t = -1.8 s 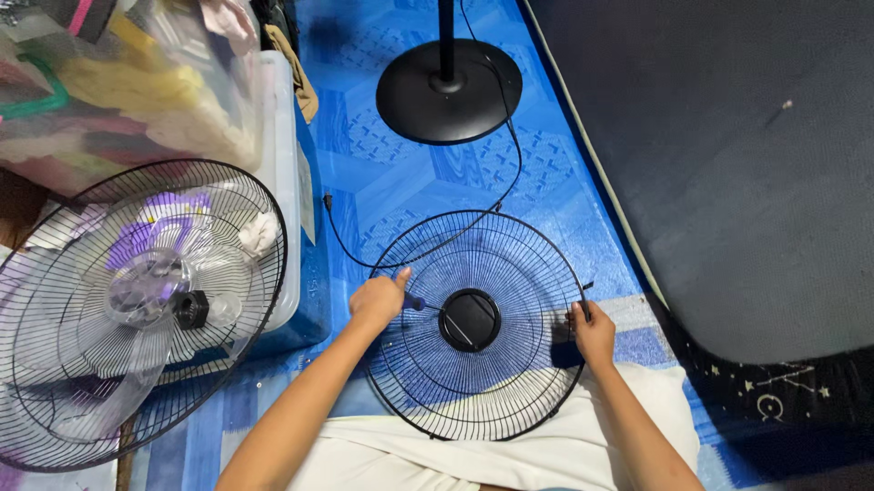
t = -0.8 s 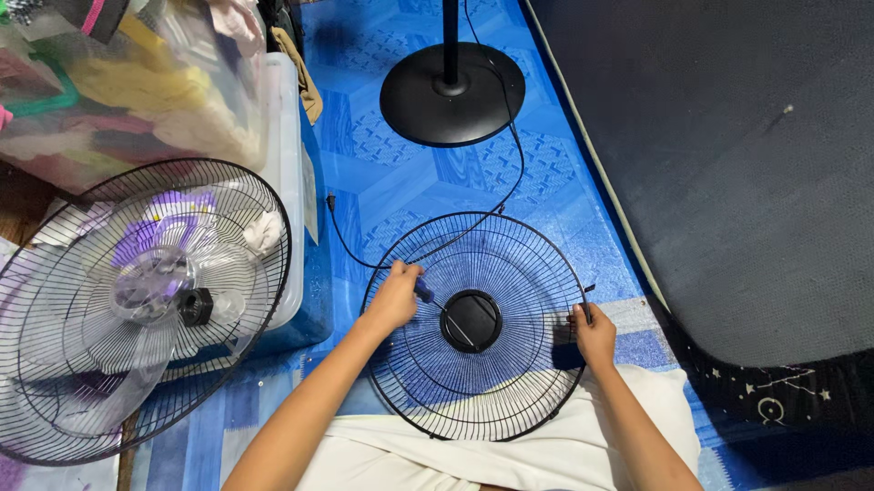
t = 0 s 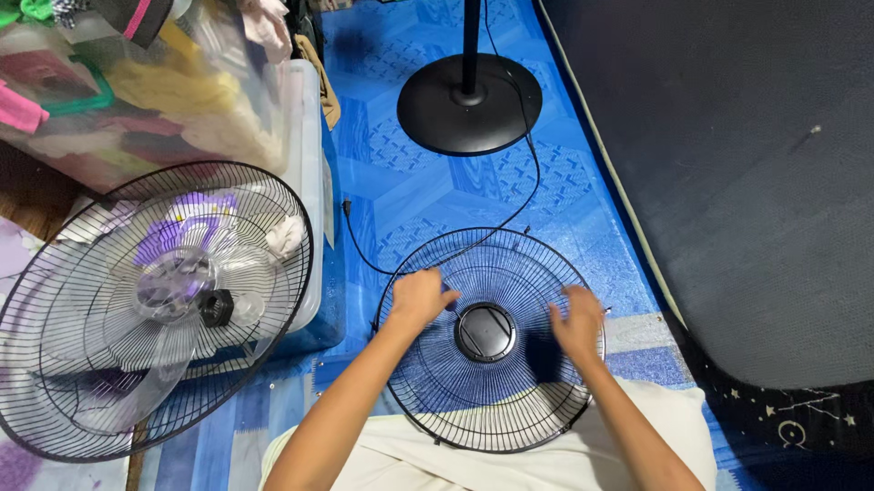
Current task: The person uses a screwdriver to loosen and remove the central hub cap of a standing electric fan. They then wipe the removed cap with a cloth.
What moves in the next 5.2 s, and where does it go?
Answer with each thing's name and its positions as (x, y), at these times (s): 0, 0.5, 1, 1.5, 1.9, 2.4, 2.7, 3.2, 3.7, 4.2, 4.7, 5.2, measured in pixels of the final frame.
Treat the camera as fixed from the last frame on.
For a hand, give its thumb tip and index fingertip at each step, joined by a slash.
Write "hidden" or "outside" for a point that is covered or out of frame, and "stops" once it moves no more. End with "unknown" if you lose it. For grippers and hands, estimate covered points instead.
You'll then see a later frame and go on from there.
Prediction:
blue and black screwdriver: (451, 304) (457, 288) (460, 280) (457, 284) (456, 297) stops
left hand: (454, 296)/(431, 288) (456, 263)/(441, 280) (468, 288)/(445, 280) (463, 293)/(444, 283) (453, 307)/(469, 290) (469, 281)/(452, 280) (456, 298)/(462, 280) (454, 302)/(459, 280) (460, 293)/(441, 275) (467, 309)/(462, 277) (465, 299)/(454, 267) (462, 312)/(457, 282)
right hand: (551, 306)/(564, 290) (443, 300)/(451, 271) (446, 301)/(462, 258) (445, 312)/(462, 268) (446, 310)/(455, 278) (456, 307)/(458, 292) (445, 314)/(458, 272) (446, 312)/(456, 280) (454, 314)/(464, 283) (449, 318)/(460, 278) (454, 315)/(458, 284) (453, 315)/(462, 277)

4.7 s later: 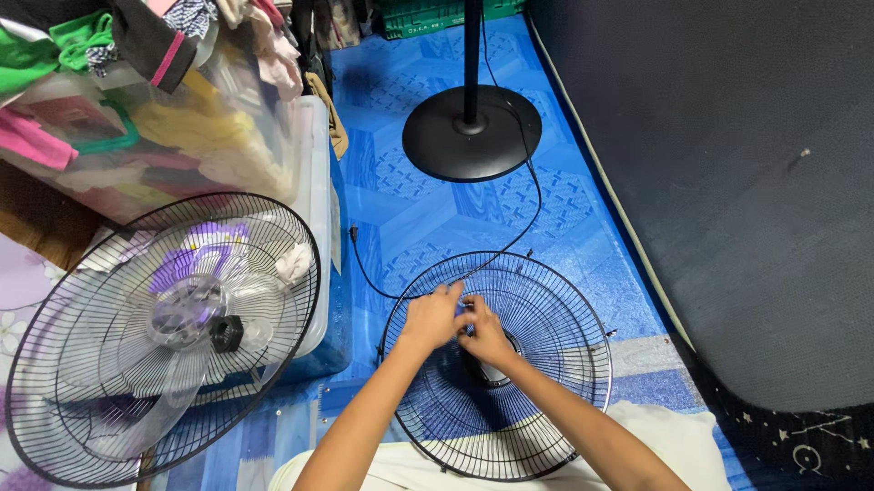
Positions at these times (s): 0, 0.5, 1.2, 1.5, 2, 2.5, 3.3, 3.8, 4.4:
blue and black screwdriver: (463, 316) (463, 311) (463, 323) (462, 321) (461, 320) (461, 321) (443, 326) (429, 328) (430, 333)
left hand: (469, 318)/(458, 286) (466, 330)/(461, 300) (470, 316)/(453, 299) (458, 331)/(463, 304) (465, 340)/(471, 288) (469, 338)/(469, 302) (455, 329)/(430, 320) (402, 304)/(390, 325) (407, 309)/(390, 335)
right hand: (459, 334)/(462, 302) (458, 333)/(466, 296) (459, 340)/(464, 301) (454, 337)/(463, 297) (452, 338)/(462, 299) (454, 336)/(462, 299) (478, 353)/(489, 313) (498, 376)/(510, 343) (466, 355)/(467, 336)

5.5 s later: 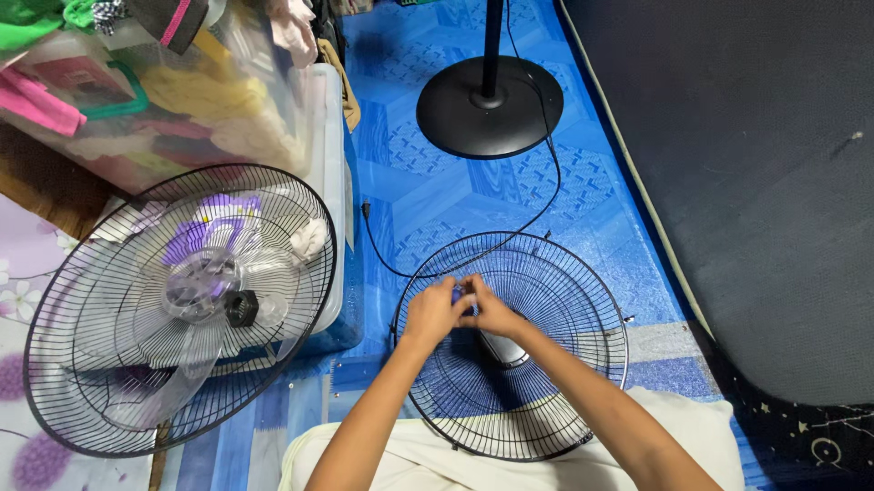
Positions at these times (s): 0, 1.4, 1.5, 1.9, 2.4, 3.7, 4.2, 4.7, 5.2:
black wire fan grille with rim clips: (509, 345) (509, 345) (509, 345) (509, 345) (509, 345) (505, 351) (507, 347) (526, 320) (524, 315)
blue and black screwdriver: (459, 297) (453, 341) (459, 345) (491, 352) (486, 337) (392, 322) (392, 325) (403, 292) (404, 309)
left hand: (472, 300)/(451, 288) (392, 317)/(401, 335) (395, 318)/(405, 335) (413, 326)/(421, 345) (411, 333)/(419, 349) (367, 331)/(354, 327) (376, 326)/(366, 324) (382, 314)/(377, 314) (392, 328)/(383, 330)
right hand: (459, 324)/(463, 287) (520, 315)/(512, 314) (524, 312)/(517, 314) (541, 310)/(537, 317) (638, 298)/(643, 293) (616, 319)/(613, 336) (608, 311)/(598, 313) (622, 292)/(615, 295) (618, 290)/(610, 293)

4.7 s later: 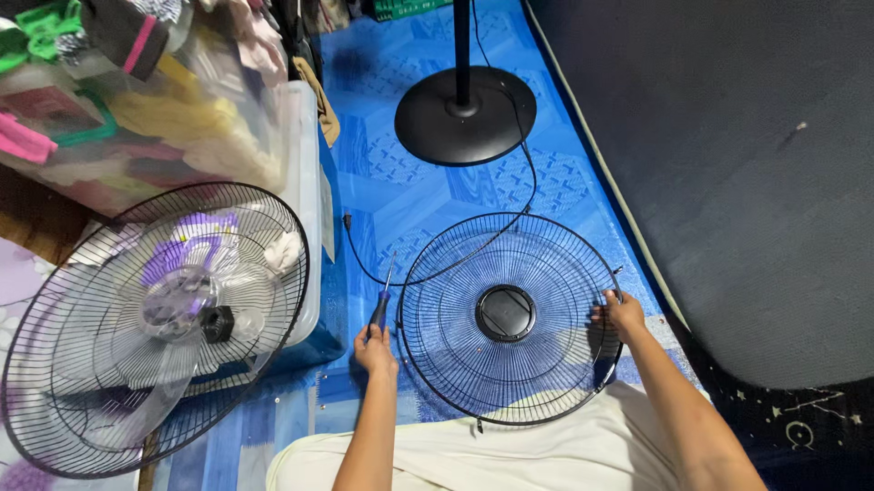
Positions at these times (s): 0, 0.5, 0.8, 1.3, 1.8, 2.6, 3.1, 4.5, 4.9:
black wire fan grille with rim clips: (508, 318) (506, 314) (509, 316) (509, 319) (492, 285) (480, 282) (465, 319) (553, 291) (564, 288)
round black hub cap: (505, 312) (505, 312) (505, 312) (505, 312) (489, 280) (472, 276) (509, 240) stops
blue and black screwdriver: (384, 296) (387, 312) (394, 313) (404, 318) (433, 338) stops
left hand: (372, 321)/(367, 321) (383, 334)/(374, 336) (389, 331)/(389, 332) (410, 321)/(400, 334) (483, 298)/(485, 280) (484, 296)/(486, 270) (465, 308)/(469, 295) (472, 203)/(474, 197) (485, 229)/(484, 231)
right hand: (605, 286)/(598, 289) (601, 285)/(594, 288) (595, 291)/(595, 298) (603, 294)/(596, 301) (598, 262)/(592, 260) (572, 251)/(570, 249) (550, 262)/(547, 257) (633, 276)/(626, 283) (646, 274)/(640, 283)

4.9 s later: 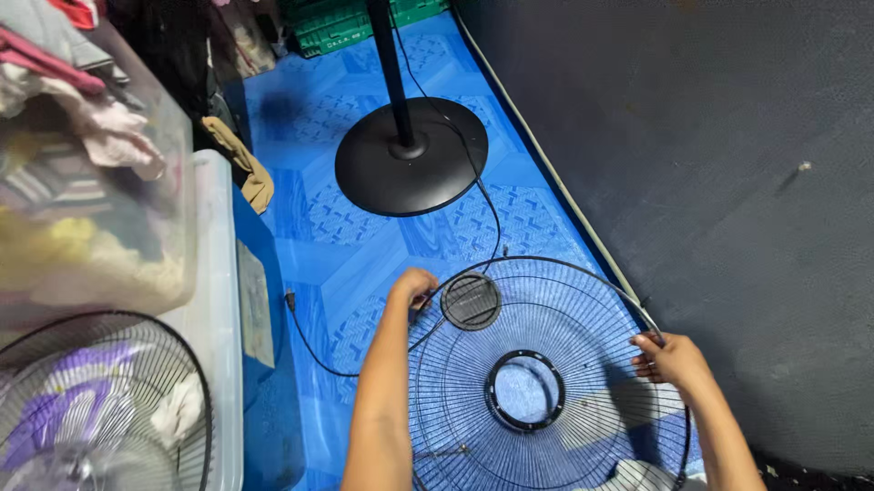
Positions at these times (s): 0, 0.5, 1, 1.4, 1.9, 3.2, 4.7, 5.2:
black wire fan grille with rim clips: (535, 391) (536, 399) (495, 432) (437, 477) outside stops
round black hub cap: (471, 301) (464, 308) (381, 290) (410, 366) (412, 463) (333, 474) (434, 463) (440, 460)
crumpled white cloth: (179, 411) (179, 411) (179, 411) (179, 411) (179, 411) (274, 427) (474, 485) (480, 448)
left hand: (439, 283)/(439, 284) (452, 296)/(437, 293) (372, 288)/(360, 290) (389, 365)/(378, 362) (397, 474)/(395, 446) (232, 461)/(230, 424) outside (477, 458)/(482, 449)
right hand: (640, 338)/(632, 345) (631, 343)/(627, 357) (580, 356)/(579, 364) (538, 370)/(577, 343) (481, 383)/(410, 407) (404, 392)/(358, 404) (492, 447)/(471, 398) (496, 453)/(481, 397)

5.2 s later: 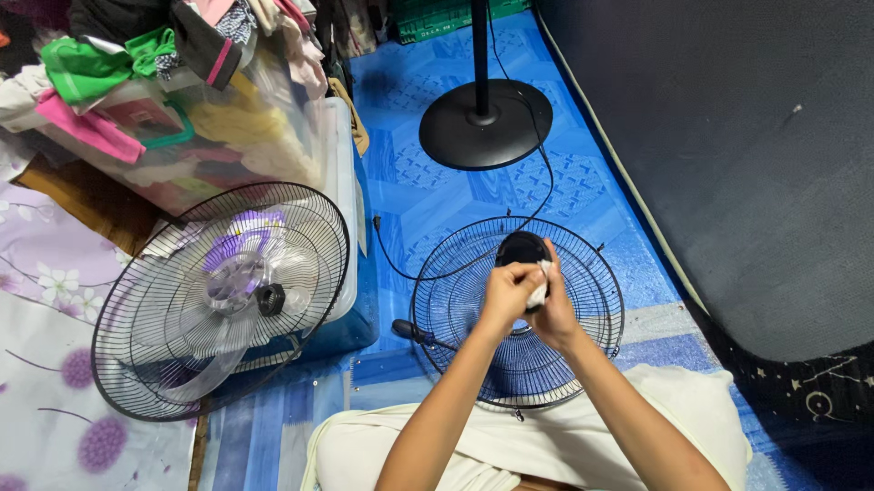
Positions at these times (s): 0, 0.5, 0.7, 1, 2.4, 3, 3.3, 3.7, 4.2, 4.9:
round black hub cap: (522, 259) (532, 261) (527, 264) (532, 263) (557, 231) (546, 240) (544, 252) (540, 246) (541, 254) (529, 253)
crumpled white cloth: (539, 285) (552, 296) (545, 300) (536, 298) (521, 299) (515, 278) (507, 293) (500, 270) (513, 295) (504, 290)
left hand: (542, 273)/(545, 272) (539, 312)/(551, 304) (533, 313)/(542, 307) (535, 308)/(537, 305) (529, 292)/(518, 292) (528, 277)/(515, 278) (512, 287)/(504, 287) (511, 281)/(504, 274) (520, 284)/(514, 282) (508, 289)/(507, 287)
right hand: (556, 266)/(545, 244) (584, 257)/(542, 258) (572, 262)/(537, 263) (570, 266)/(540, 260) (599, 251)/(555, 230) (579, 261)/(551, 238) (580, 264)/(557, 245) (577, 258)/(550, 240) (580, 266)/(554, 244) (567, 259)/(557, 245)

